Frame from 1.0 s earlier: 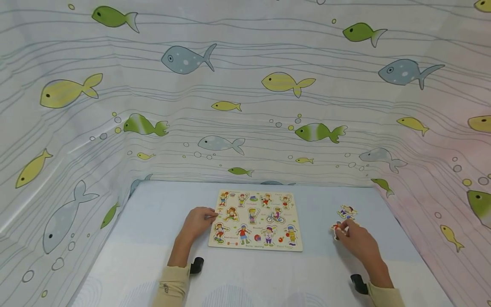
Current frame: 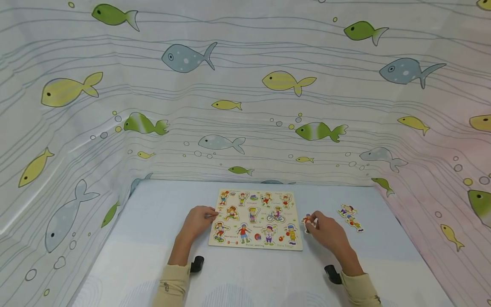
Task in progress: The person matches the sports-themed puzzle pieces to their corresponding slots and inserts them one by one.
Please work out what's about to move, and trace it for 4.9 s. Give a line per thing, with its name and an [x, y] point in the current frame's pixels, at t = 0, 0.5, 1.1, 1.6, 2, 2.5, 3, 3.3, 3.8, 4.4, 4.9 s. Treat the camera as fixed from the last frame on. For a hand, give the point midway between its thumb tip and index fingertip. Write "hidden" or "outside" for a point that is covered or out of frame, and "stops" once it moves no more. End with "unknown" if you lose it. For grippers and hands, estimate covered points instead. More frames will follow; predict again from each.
red-shirted skater puzzle piece: [308, 223] [291, 223] [265, 226] [251, 227] [245, 231] stops
right hand: [306, 226] [287, 225] [261, 229] [246, 231] [241, 234] [240, 235] [240, 234] [242, 233] [254, 230] [275, 223] [300, 219]

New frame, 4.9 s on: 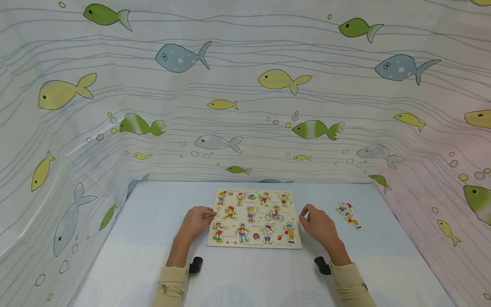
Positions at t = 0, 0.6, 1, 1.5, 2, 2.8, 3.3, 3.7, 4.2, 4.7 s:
white-and-purple athlete puzzle piece: [344, 208] [344, 208] [344, 208] [344, 208] [344, 208] [344, 208] [341, 208] [335, 208] [331, 209] [323, 210]
right hand: [298, 218] [317, 217] [329, 212] [337, 209] [342, 207] [344, 211] [343, 210] [337, 209] [331, 210] [322, 213]

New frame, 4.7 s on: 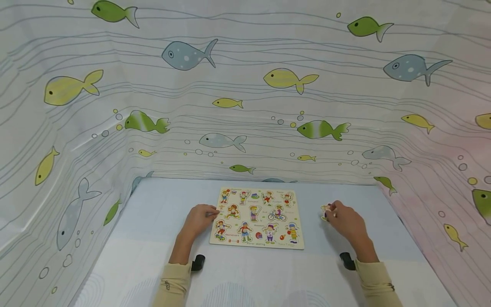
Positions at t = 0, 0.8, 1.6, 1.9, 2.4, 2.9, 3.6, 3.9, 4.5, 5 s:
white-and-purple athlete puzzle piece: [327, 211] [312, 217] [293, 227] [283, 228] [272, 231] stops
right hand: [326, 214] [309, 220] [286, 231] [279, 233] [269, 235] [267, 235] [280, 228] [289, 226] [314, 220] [330, 220]

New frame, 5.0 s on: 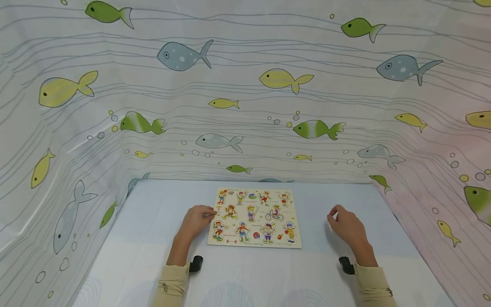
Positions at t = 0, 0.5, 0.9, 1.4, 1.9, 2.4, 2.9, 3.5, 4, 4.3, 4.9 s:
yellow basketball player puzzle piece: [352, 220] [352, 220] [352, 220] [352, 220] [352, 219] [352, 219] [347, 220] [334, 218] [326, 218] [317, 218] [297, 225]
right hand: [327, 218] [339, 218] [344, 219] [349, 217] [352, 221] [352, 223] [347, 223] [333, 222] [324, 222] [315, 222] [295, 228]

